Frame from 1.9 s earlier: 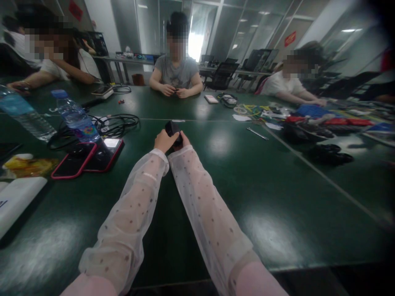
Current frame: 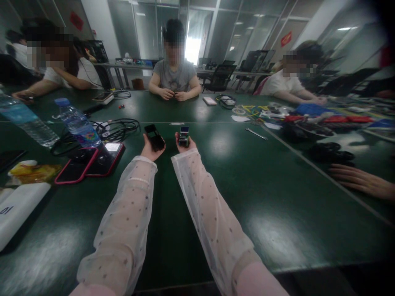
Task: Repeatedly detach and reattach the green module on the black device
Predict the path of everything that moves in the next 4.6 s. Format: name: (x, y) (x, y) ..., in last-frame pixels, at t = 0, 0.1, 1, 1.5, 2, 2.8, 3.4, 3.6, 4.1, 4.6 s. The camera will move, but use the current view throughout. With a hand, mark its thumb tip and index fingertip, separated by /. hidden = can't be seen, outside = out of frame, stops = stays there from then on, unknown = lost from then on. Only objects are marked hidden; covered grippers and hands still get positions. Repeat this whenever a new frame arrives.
black device case: (154, 137) (154, 137) (156, 137) (156, 139) (156, 138) (152, 140) (156, 141) (157, 141) (163, 141) (171, 140)
green circuit board module: (183, 137) (183, 137) (184, 137) (183, 137) (174, 135) (154, 132) (159, 138) (159, 137) (167, 139) hidden
left hand: (145, 133)/(159, 135) (145, 132)/(159, 134) (142, 133)/(160, 135) (140, 134)/(159, 135) (142, 135)/(159, 135) (145, 134)/(162, 132) (144, 135)/(162, 136) (144, 134)/(160, 134) (157, 132)/(166, 135) (175, 136)/(168, 135)

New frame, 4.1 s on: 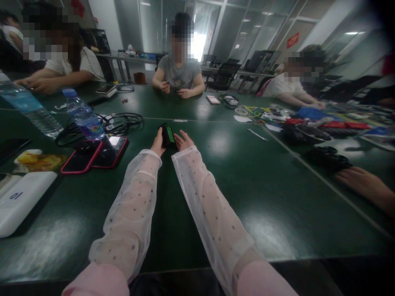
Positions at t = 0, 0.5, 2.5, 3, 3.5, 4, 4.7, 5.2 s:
black device case: (166, 136) (175, 136) hidden (162, 135) (161, 136) (160, 136) (167, 135) (180, 134)
green circuit board module: (170, 135) hidden (167, 128) (168, 129) (163, 133) (161, 132) (172, 133) (179, 134)
left hand: (161, 127)/(169, 130) (178, 133)/(172, 131) unknown
right hand: (185, 133)/(181, 130) (182, 132)/(178, 130) (170, 125)/(171, 117) (167, 128)/(169, 118) (179, 122)/(177, 120) (194, 133)/(190, 131) (190, 132)/(185, 130) (186, 132)/(180, 131)

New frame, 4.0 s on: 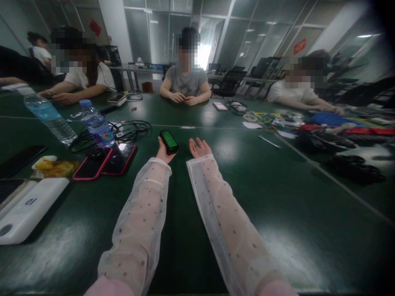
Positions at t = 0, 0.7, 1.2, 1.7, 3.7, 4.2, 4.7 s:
black device case: (168, 143) (176, 142) (189, 142) (187, 130) (170, 141) stops
green circuit board module: (169, 140) (180, 141) (187, 141) (193, 141) (184, 131) (178, 134) (173, 139)
left hand: (159, 136)/(172, 138) (173, 136)/(179, 138) (194, 142)/(185, 138) (185, 129)/(182, 128) (158, 135)/(176, 137) unknown
right hand: (202, 140)/(199, 139) (198, 139)/(193, 138) (194, 140)/(188, 138) (195, 140)/(191, 136) (190, 124)/(190, 118) (176, 133)/(177, 125) (185, 132)/(184, 127)

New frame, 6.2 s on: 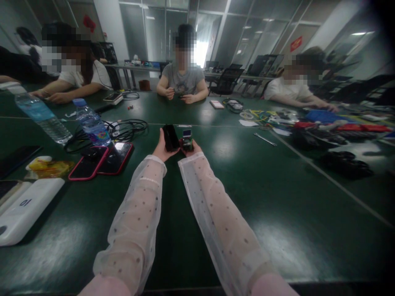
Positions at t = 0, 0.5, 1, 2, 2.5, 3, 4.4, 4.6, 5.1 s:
black device case: (170, 137) (168, 141) (167, 140) (165, 140) (165, 140) (165, 140) (166, 141) (167, 141) (179, 140)
green circuit board module: (187, 140) (187, 133) (174, 129) (193, 140) (193, 141) (194, 138) (168, 139) (171, 138) (186, 146)
left hand: (162, 129)/(174, 136) (155, 134)/(172, 137) (155, 134)/(173, 136) (153, 135)/(169, 137) (153, 135)/(168, 138) (153, 135)/(168, 138) (155, 134)/(170, 136) (159, 132)/(172, 136) (180, 137)/(176, 140)
right hand: (191, 140)/(188, 135) (192, 132)/(192, 126) (182, 126)/(182, 119) (196, 140)/(191, 136) (196, 139)/(192, 136) (198, 137)/(200, 133) (191, 139)/(188, 138) (190, 138)/(187, 136) (188, 137)/(184, 134)

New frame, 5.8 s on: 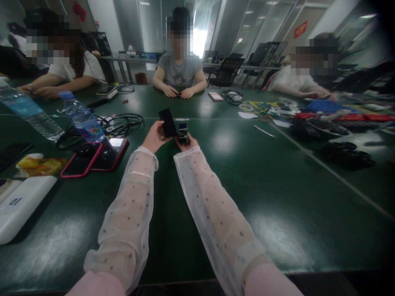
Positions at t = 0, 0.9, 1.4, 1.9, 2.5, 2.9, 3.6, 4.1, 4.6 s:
black device case: (167, 123) (157, 133) (160, 133) (162, 134) (159, 135) (161, 135) (166, 135) (179, 136) (175, 125)
green circuit board module: (183, 132) (183, 133) (182, 133) (179, 122) (165, 127) (167, 129) (170, 133) (178, 133) (185, 134)
left hand: (162, 120)/(167, 122) (145, 129)/(162, 130) (147, 128)/(163, 130) (149, 128)/(165, 130) (150, 128)/(167, 129) unknown
right hand: (187, 133)/(184, 129) (187, 133)/(183, 128) (186, 132)/(184, 127) (182, 117)/(183, 112) (164, 126)/(164, 117) (170, 124)/(170, 118) (184, 131)/(182, 128) (185, 131)/(178, 130) (188, 132)/(182, 129)

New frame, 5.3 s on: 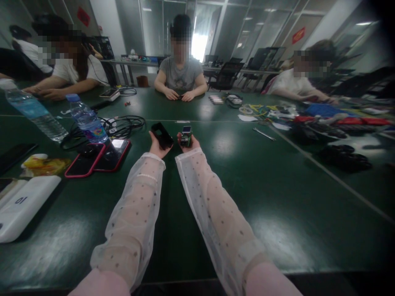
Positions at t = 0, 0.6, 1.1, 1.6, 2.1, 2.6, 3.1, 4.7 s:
black device case: (162, 136) (162, 136) (161, 135) (163, 135) (163, 136) (162, 138) (161, 139) (176, 138)
green circuit board module: (186, 136) (186, 137) (186, 137) (185, 136) (172, 125) (167, 129) (160, 134) hidden
right hand: (191, 134)/(184, 132) (191, 134)/(184, 132) (191, 135)/(184, 132) (190, 132)/(184, 131) (180, 115)/(179, 112) (169, 126)/(171, 120) (175, 128)/(176, 124) (183, 133)/(180, 130)

